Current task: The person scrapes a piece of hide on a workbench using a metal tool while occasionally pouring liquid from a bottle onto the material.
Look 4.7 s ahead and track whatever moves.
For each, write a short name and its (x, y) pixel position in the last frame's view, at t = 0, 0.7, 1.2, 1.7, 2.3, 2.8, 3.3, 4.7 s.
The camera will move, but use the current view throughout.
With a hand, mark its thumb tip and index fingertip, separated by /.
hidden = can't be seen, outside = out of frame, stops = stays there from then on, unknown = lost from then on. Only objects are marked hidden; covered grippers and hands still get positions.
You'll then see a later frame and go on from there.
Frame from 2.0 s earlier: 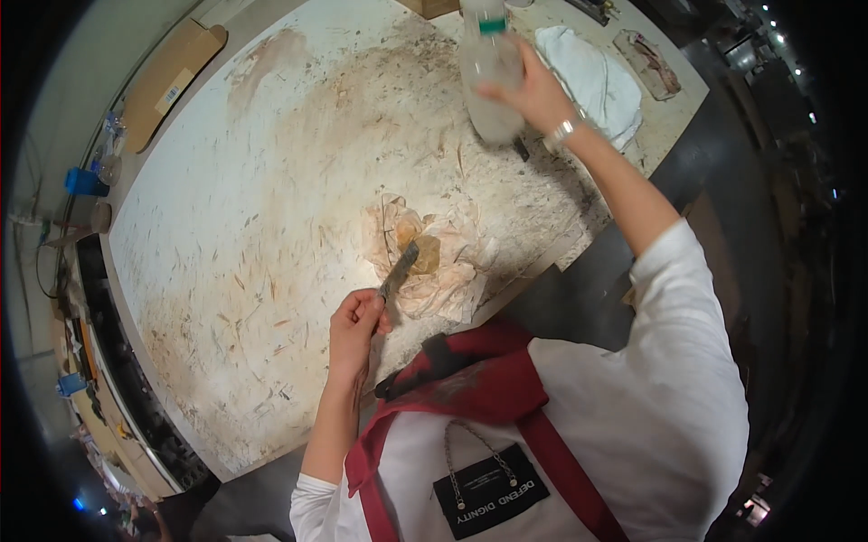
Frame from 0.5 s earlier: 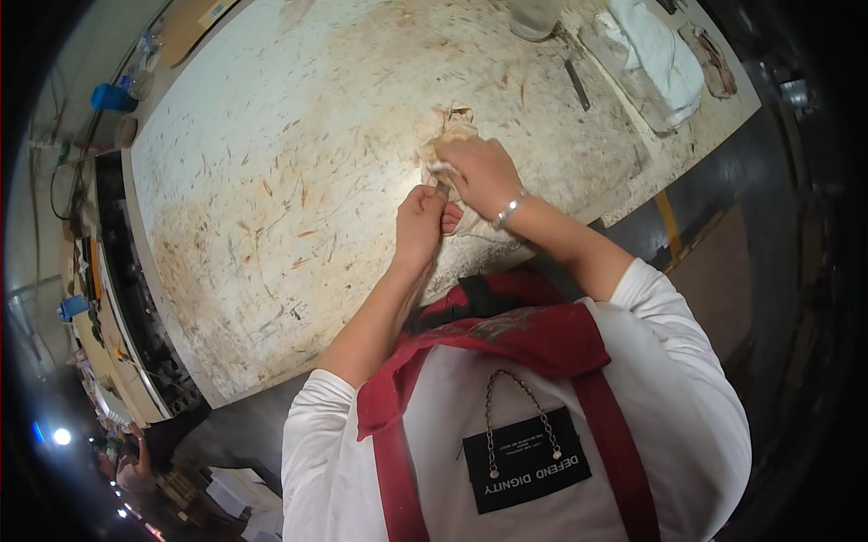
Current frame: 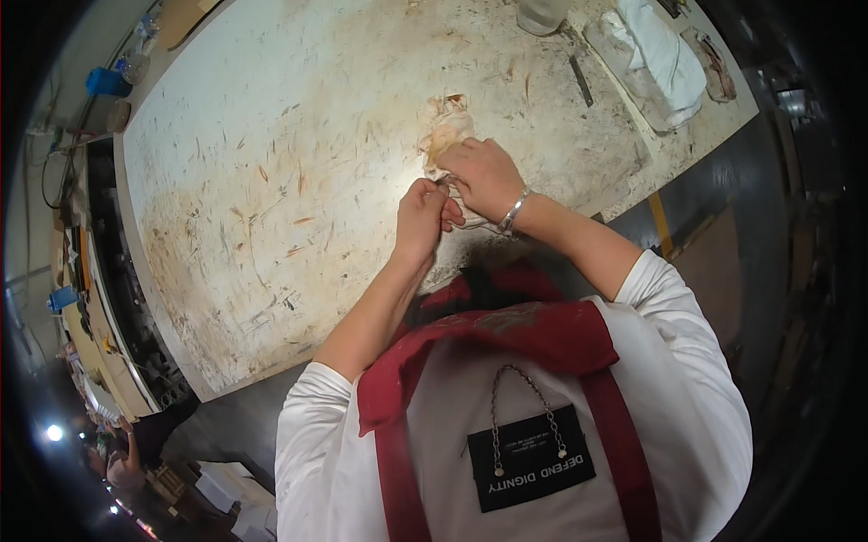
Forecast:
stained beige rag: (450, 149) (450, 148) (464, 146) (467, 150) (467, 153) (488, 162) stops
flat metal blade: (442, 186) (434, 205) hidden hidden (423, 198) (471, 177) (472, 167) hidden
left hand: (445, 188)/(447, 194) (430, 223)/(432, 232) (453, 184)/(454, 189) (455, 190)/(460, 188) (416, 223)/(419, 229) (436, 163)/(445, 155) (456, 162)/(462, 161) (454, 271)/(463, 260)
right hand: (453, 183)/(440, 174) (453, 169)/(444, 156) (465, 191)/(456, 172) (463, 183)/(453, 169) (465, 165)/(458, 151) (494, 148)/(486, 132) (493, 151)/(489, 133) (502, 150)/(495, 133)

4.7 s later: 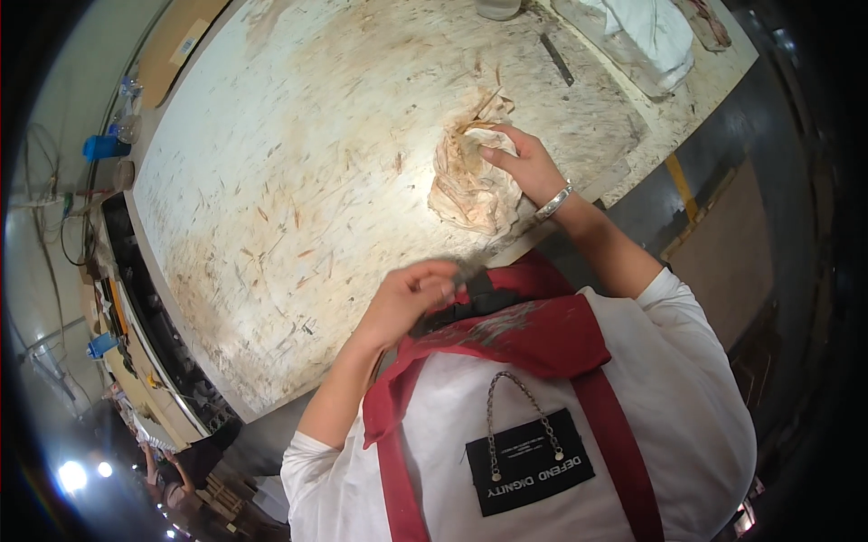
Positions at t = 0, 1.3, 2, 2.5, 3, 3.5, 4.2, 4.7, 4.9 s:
clear plastic bottle with green label: (498, 8) (498, 8) (498, 8) outside (488, 196) (482, 194) (478, 210) (483, 207) (486, 201)
stained beige rag: (473, 169) (468, 154) (448, 203) stops
flat metal blade: hidden (449, 195) (423, 192) (422, 197) (424, 197) (432, 196) stops
left hand: (446, 284)/(457, 270) (447, 210)/(454, 212) (429, 210)/(433, 220) (425, 222)/(437, 221) (426, 225)/(441, 222) (436, 221)/(450, 220) (440, 215)/(452, 220) (409, 225)/(413, 197) (408, 222)/(414, 194)
right hand: (482, 151)/(474, 133) (456, 166)/(453, 153) (500, 86)/(516, 45) outside (533, 219)/(499, 152) (526, 207)/(504, 140) (530, 219)/(501, 148) (541, 220)/(513, 146) (543, 216)/(518, 144)

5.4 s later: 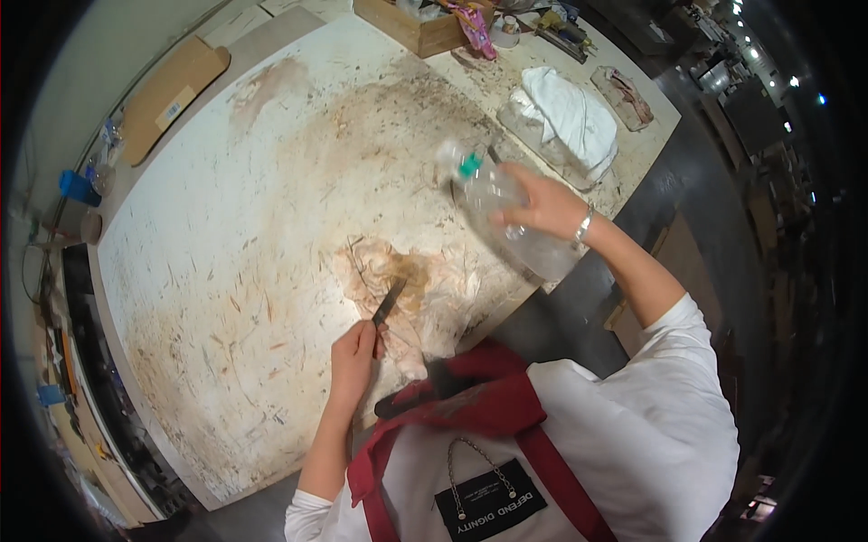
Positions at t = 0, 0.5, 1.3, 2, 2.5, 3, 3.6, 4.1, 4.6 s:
clear plastic bottle with green label: (507, 214) (477, 56) (472, 96) stops
stained beige rag: (410, 295) (410, 295) (408, 294) (392, 282) (386, 280) (381, 277) (382, 307) (385, 283) (385, 309)
flat metal blade: (388, 302) (389, 323) (390, 289) (392, 300) (391, 301) (391, 302) (374, 320) (383, 308) (371, 320)
left hand: (373, 324)/(384, 334) (376, 350)/(386, 353) (386, 314)/(392, 317) (395, 307)/(403, 316) (394, 307)/(402, 316) (395, 306)/(402, 316) (374, 338)/(378, 348) (385, 310)/(389, 324) (370, 327)/(375, 341)
right hand: (496, 225)/(500, 171) (457, 60)/(488, 41) (420, 271)/(420, 252) (401, 289)/(393, 283) (397, 283)/(394, 280) (392, 290)/(388, 288) (384, 291)/(377, 283) (386, 300)/(381, 292) (374, 299)/(365, 289)

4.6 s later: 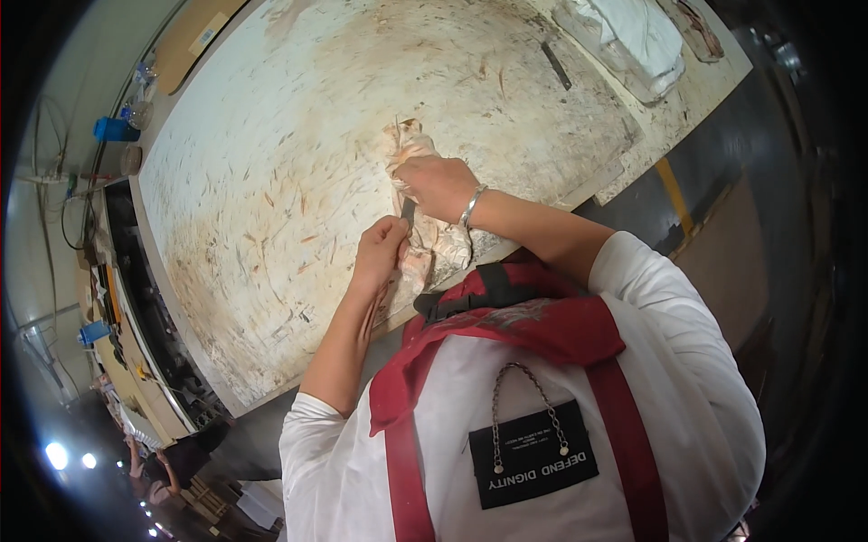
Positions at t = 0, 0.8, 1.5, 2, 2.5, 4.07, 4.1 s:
stained beige rag: (425, 203) (435, 200) (432, 177) (426, 203) (434, 205) (411, 210) (411, 211)
flat metal blade: (407, 213) (404, 213) (428, 206) (398, 256) (410, 186) (667, 25) (667, 25)
left hand: (405, 220)/(409, 236) (402, 244)/(383, 213) (423, 209)/(428, 219) (392, 281)/(398, 290) (401, 228)/(412, 231) (410, 224)/(386, 168) (411, 220)/(388, 163)
right hand: (412, 191)/(403, 180) (430, 172)/(426, 157) (425, 187)/(417, 183) (409, 199)/(406, 192) (436, 210)/(429, 206) (665, 19)/(661, 11) (676, 13)/(671, 3)

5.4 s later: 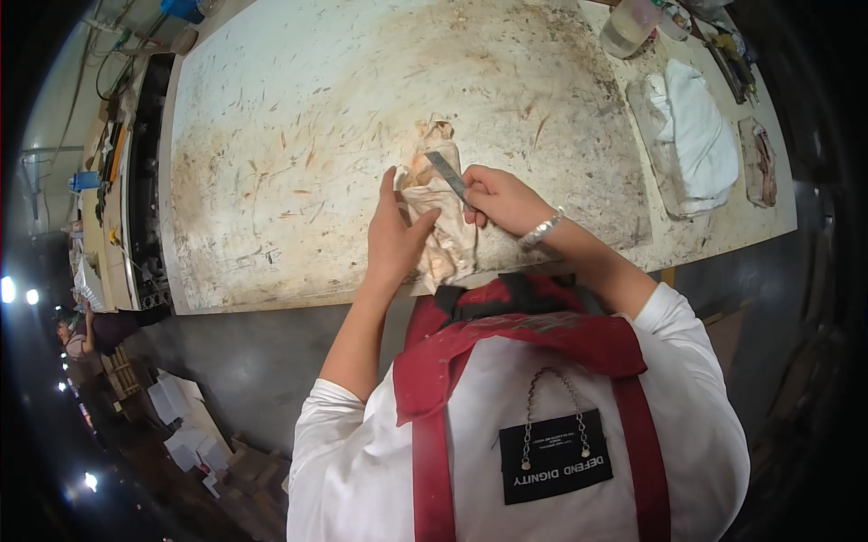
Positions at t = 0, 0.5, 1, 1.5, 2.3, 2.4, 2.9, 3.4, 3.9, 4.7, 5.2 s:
clear plastic bottle with green label: (632, 24) (632, 24) (632, 24) (626, 27) (600, 43) (580, 99) (564, 225) (573, 220) (568, 233) (576, 227) (589, 215)
stained beige rag: (437, 203) (463, 196) (468, 185) stops
flat metal blade: (449, 176) (501, 149) (471, 137) (489, 131) (439, 215) (435, 211) (453, 210) (468, 193) (470, 192) (471, 196) (460, 202)
left hand: (435, 213)/(392, 174) (427, 158)/(426, 153) (437, 155)/(442, 157) (476, 153)/(483, 137) (433, 239)/(436, 221) (429, 233)/(433, 217) (434, 231)/(442, 235) (455, 207)/(459, 223) (453, 208)/(463, 224) (447, 201)/(466, 223) (438, 218)/(448, 231)
right hand: (467, 194)/(463, 199) (512, 171)/(511, 181) (511, 134)/(506, 137) (639, 7)/(674, 4) outside (576, 82)/(573, 39) (551, 247)/(559, 203) (550, 231)/(565, 192) (549, 241)/(559, 201) (555, 225)/(571, 193) (568, 209)/(577, 170)

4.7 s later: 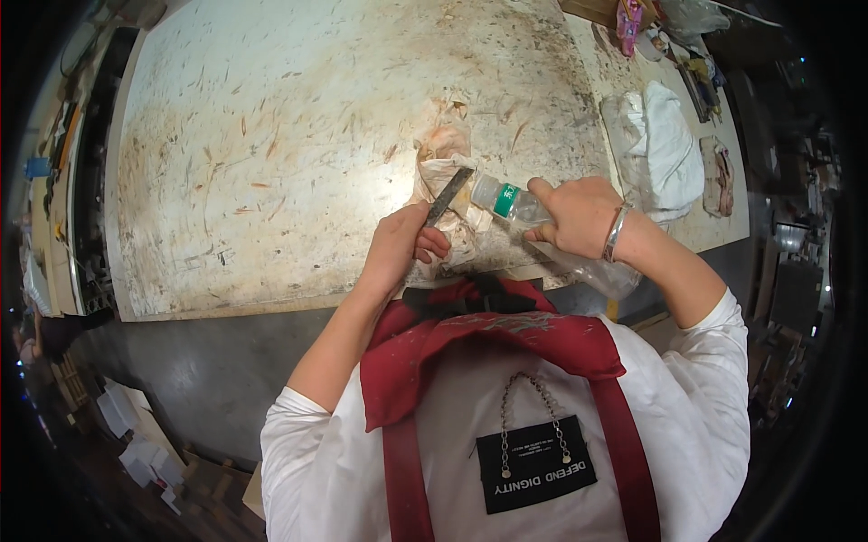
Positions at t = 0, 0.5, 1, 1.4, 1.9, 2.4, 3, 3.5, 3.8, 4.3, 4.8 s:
clear plastic bottle with green label: (556, 232) (571, 219) (612, 24) (600, 31) (604, 51) (604, 51) hidden hidden hidden hidden hidden
stained beige rag: (450, 183) (450, 183) (450, 183) (450, 183) (450, 183) (441, 201) (433, 202) (437, 202) (434, 195) stops
flat metal blade: (448, 196) (433, 203) (441, 211) (440, 215) (462, 210) (470, 221) (460, 207) (487, 214) (481, 210) (463, 190) (465, 212)
left hand: (422, 201)/(438, 224) (409, 218)/(419, 232) (415, 235)/(414, 239) (423, 237)/(423, 245) (475, 235)/(478, 251) (457, 175)/(454, 166) (441, 193)/(451, 187) (444, 201)/(447, 194) (441, 174)/(441, 173) (447, 177)/(451, 177) (451, 204)/(453, 196)
right hand: (534, 229)/(549, 198) (546, 214)/(554, 176) (604, 14)/(633, 12) (613, 22)/(635, 14) (481, 232)/(468, 243) (484, 237)/(474, 245) (473, 219)/(472, 228) (510, 227)/(505, 231) (504, 225)/(494, 234) (482, 199)/(476, 207) (478, 220)/(478, 222)

